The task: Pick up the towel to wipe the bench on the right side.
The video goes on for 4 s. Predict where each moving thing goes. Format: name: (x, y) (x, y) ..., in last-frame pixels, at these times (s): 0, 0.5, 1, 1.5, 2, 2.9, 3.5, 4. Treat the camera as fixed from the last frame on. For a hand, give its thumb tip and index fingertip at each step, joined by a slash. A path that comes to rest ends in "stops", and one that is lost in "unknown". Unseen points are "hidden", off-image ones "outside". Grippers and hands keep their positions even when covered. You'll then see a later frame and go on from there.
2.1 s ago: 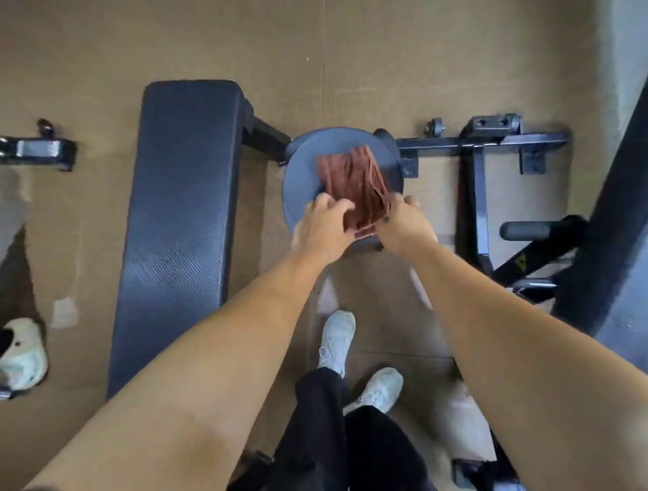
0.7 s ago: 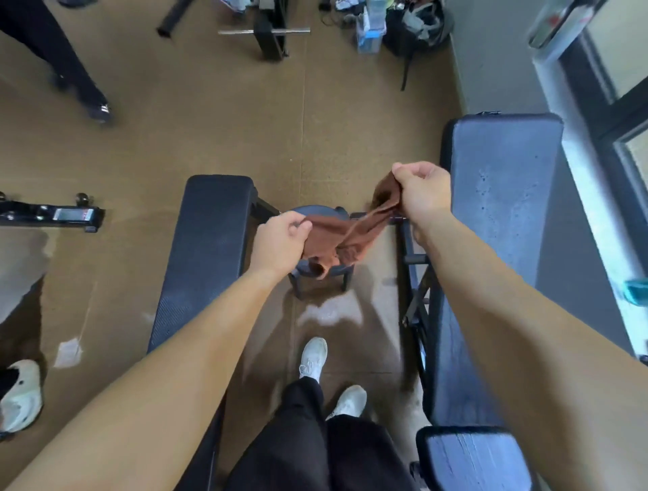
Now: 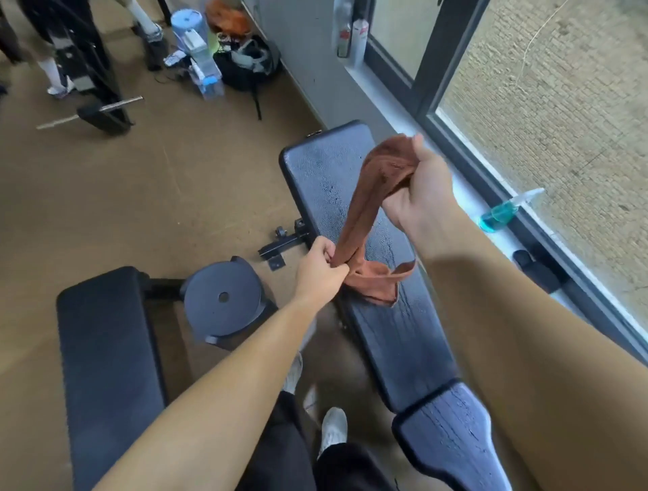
brown towel: (364, 218) (344, 149) (327, 151) (323, 132) (326, 151) (325, 144) (368, 166) (374, 226)
left hand: (340, 268)/(334, 261) (304, 122)/(297, 108) (314, 137)/(310, 136) (293, 146)/(291, 141) (289, 158)/(293, 142) (309, 150)/(306, 136) (373, 147)/(370, 147) (349, 233)/(361, 215)
right hand: (409, 138)/(396, 142) (423, 124)/(416, 124) (332, 123)/(342, 122) (306, 149)/(306, 140) (319, 147)/(323, 131) (323, 143)/(331, 124) (375, 162)/(382, 159) (358, 246)/(369, 229)

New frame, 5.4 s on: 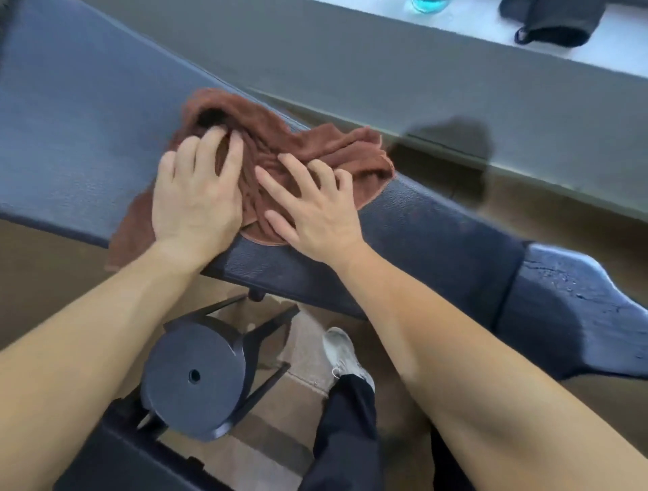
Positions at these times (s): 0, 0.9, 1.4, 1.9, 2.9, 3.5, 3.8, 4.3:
brown towel: (253, 172) (435, 243) (423, 296) (447, 266) (113, 151) (141, 195) (80, 195) (315, 259)
left hand: (230, 172)/(229, 132) (425, 242)/(439, 210) (420, 301)/(439, 274) (463, 280)/(478, 251) (79, 188)/(37, 140) (168, 264)/(160, 248) (43, 247)/(85, 223) (327, 294)/(307, 283)
right hand: (274, 209)/(269, 170) (445, 255)/(477, 216) (424, 315)/(448, 289) (476, 272)/(500, 259) (151, 200)/(131, 152) (222, 259)/(157, 237) (101, 228)/(41, 199) (340, 306)/(308, 283)

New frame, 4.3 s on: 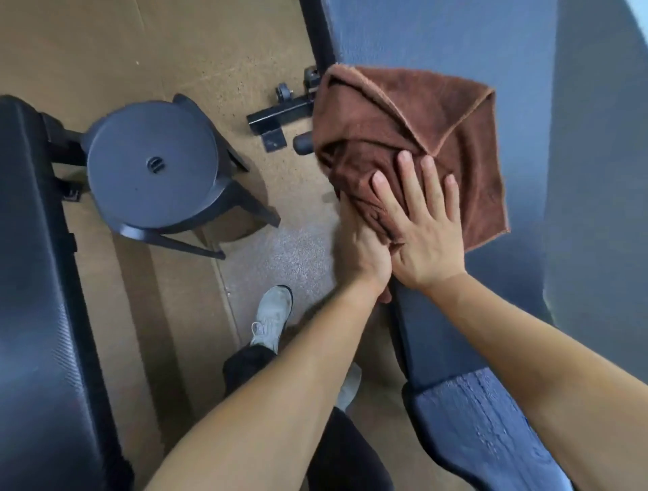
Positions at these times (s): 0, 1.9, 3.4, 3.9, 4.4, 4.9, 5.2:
brown towel: (407, 157) outside outside outside outside (524, 49) (538, 224)
left hand: (375, 201)/(363, 177) outside outside outside (572, 11)/(530, 19) (565, 100)/(527, 98) (559, 232)/(531, 221)
right hand: (377, 222)/(379, 170) outside outside outside (568, 61)/(530, 91) (529, 152)/(521, 161) (545, 268)/(523, 271)

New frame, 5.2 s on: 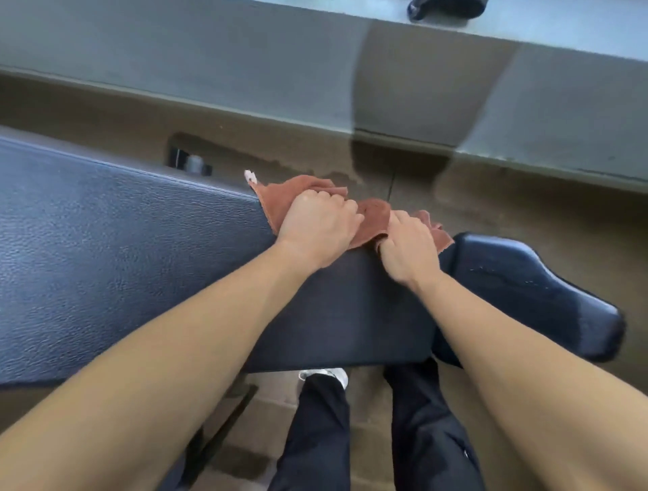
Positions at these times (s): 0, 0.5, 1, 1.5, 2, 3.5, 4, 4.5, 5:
brown towel: (346, 211) (373, 216) (432, 242) (435, 254) (525, 262) (528, 306) (490, 320) (464, 326) (464, 289)
left hand: (358, 212)/(339, 218) (376, 213)/(361, 228) (448, 241)/(440, 229) (453, 298)/(438, 290) (526, 285)/(524, 281) (542, 299)/(521, 267) (477, 320)/(451, 298) (438, 352)/(428, 342) (453, 283)/(451, 288)
right hand: (385, 230)/(384, 232) (400, 222)/(395, 233) (444, 291)/(446, 280) (441, 313)/(431, 315) (598, 307)/(595, 287) (556, 310)/(556, 274) (495, 330)/(479, 297) (453, 351)/(440, 329) (461, 275)/(449, 264)

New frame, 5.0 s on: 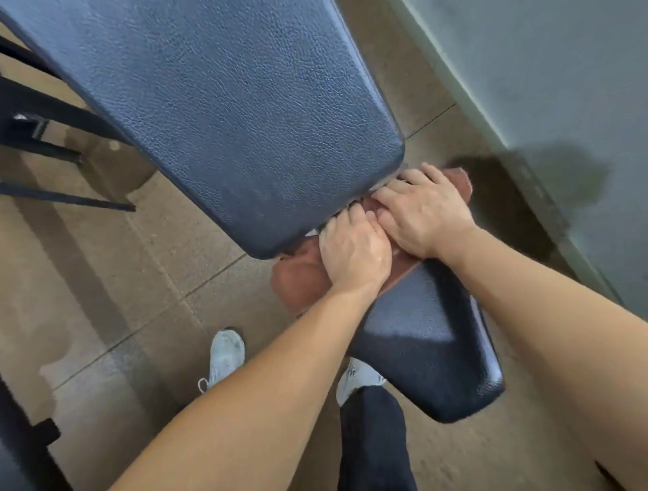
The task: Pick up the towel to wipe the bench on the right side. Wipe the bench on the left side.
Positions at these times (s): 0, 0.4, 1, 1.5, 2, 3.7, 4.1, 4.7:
brown towel: (370, 238) (420, 231) (452, 267) (446, 289) (374, 297) (357, 325) (428, 391) outside
left hand: (364, 220)/(360, 232) (463, 229)/(467, 213) (513, 360)/(494, 352) (503, 375)/(493, 362) (346, 332)/(382, 319) unknown
right hand: (377, 208)/(381, 204) (477, 255)/(473, 248) (518, 379)/(481, 369) (509, 395)/(513, 368) (351, 350)/(362, 350) (351, 351)/(332, 311) (437, 419)/(414, 376) outside

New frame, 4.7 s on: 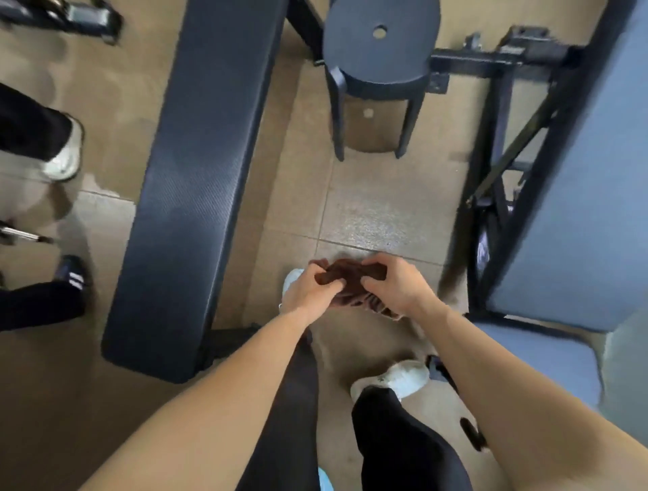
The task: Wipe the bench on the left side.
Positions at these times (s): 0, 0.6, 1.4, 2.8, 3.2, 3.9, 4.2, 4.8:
brown towel: (352, 283) (165, 262) (154, 233) (130, 313) (163, 312) (191, 159) (180, 261) (206, 85)
left hand: (346, 279)/(330, 280) (162, 272)/(157, 282) (145, 265)/(132, 253) (146, 324)/(120, 325) (172, 326)/(154, 327) (201, 169)/(183, 154) (199, 266)/(173, 257) (213, 92)/(197, 83)
right hand: (364, 281)/(360, 264) (163, 234)/(163, 228) (159, 239)/(144, 226) (149, 312)/(127, 309) (184, 311)/(160, 314) (205, 147)/(191, 126) (193, 252)/(173, 241) (222, 76)/(210, 57)

